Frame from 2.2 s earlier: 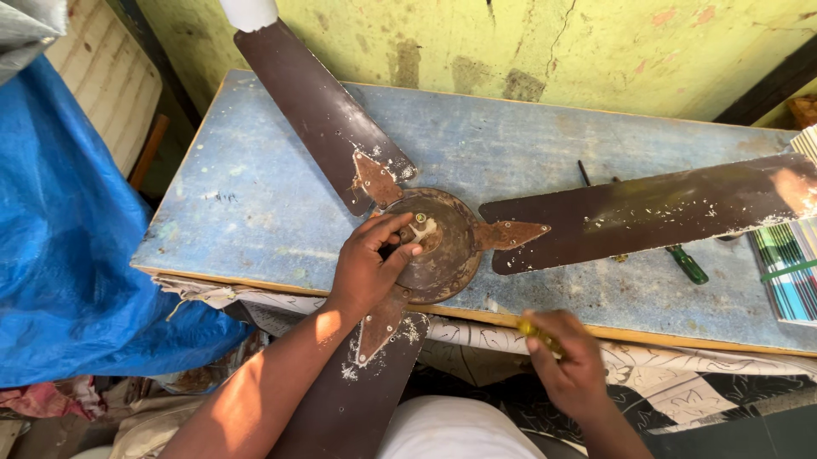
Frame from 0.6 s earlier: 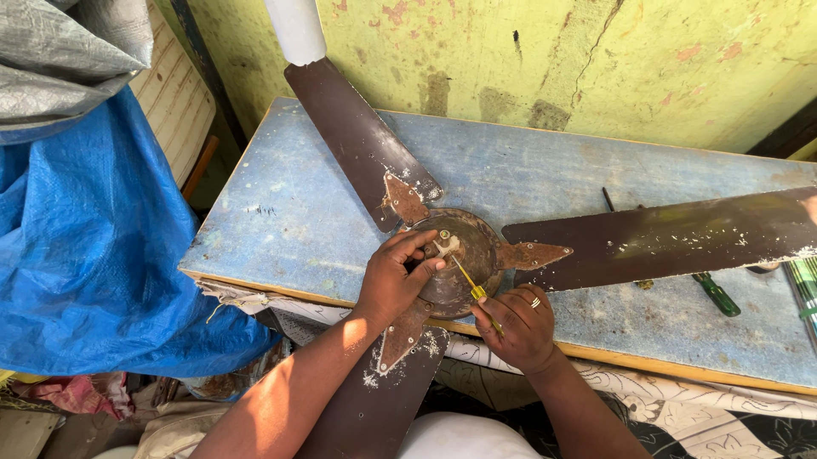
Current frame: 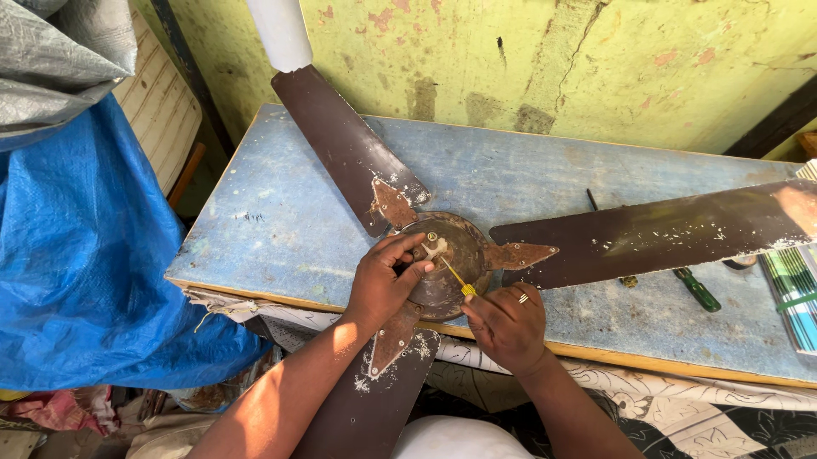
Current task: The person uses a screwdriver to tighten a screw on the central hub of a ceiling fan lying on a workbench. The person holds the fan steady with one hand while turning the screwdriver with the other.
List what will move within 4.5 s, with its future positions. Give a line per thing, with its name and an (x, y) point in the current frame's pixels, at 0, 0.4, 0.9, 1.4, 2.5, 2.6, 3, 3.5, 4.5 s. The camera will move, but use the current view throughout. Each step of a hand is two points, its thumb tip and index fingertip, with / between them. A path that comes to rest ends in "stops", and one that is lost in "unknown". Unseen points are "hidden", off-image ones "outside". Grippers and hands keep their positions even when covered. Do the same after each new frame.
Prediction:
right hand: (464, 309)/(471, 301) (466, 312)/(466, 297) (468, 308)/(471, 288) (464, 302)/(470, 282) (464, 293)/(468, 282) (464, 292)/(468, 280) (463, 294)/(466, 274) (460, 293)/(464, 275) (469, 298)/(471, 279)

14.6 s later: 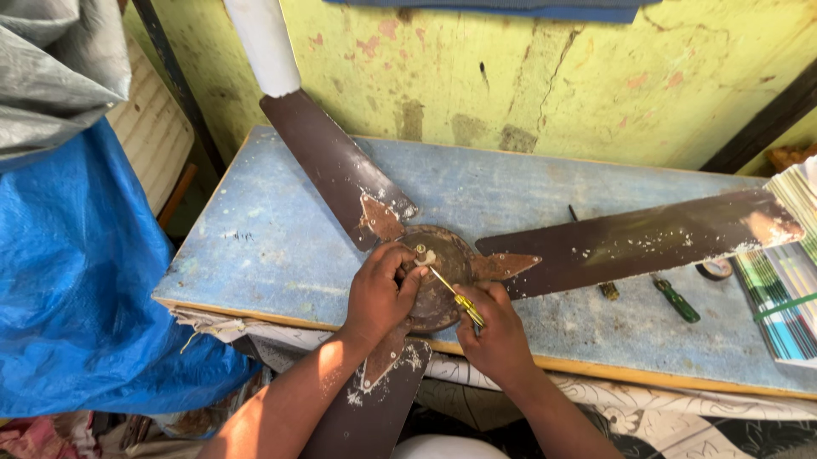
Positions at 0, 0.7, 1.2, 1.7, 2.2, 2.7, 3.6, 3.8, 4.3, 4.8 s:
right hand: (462, 315)/(458, 288) (476, 315)/(478, 297) (468, 319)/(468, 299) (465, 321)/(466, 299) (465, 320)/(466, 299) (462, 324)/(462, 305) (459, 319)/(473, 305) (461, 322)/(476, 308) (464, 318)/(481, 308) (463, 312)/(475, 301)

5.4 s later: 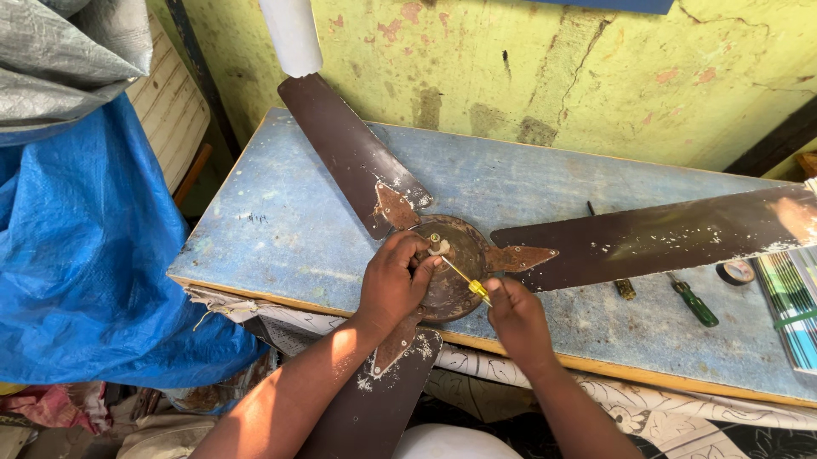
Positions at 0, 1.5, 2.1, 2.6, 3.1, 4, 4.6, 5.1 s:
right hand: (486, 284)/(481, 302) (488, 312)/(493, 286) (478, 314)/(482, 291) (478, 315)/(481, 292) (480, 312)/(482, 291) (469, 313)/(485, 301) (473, 303)/(488, 294) (468, 310)/(487, 303)

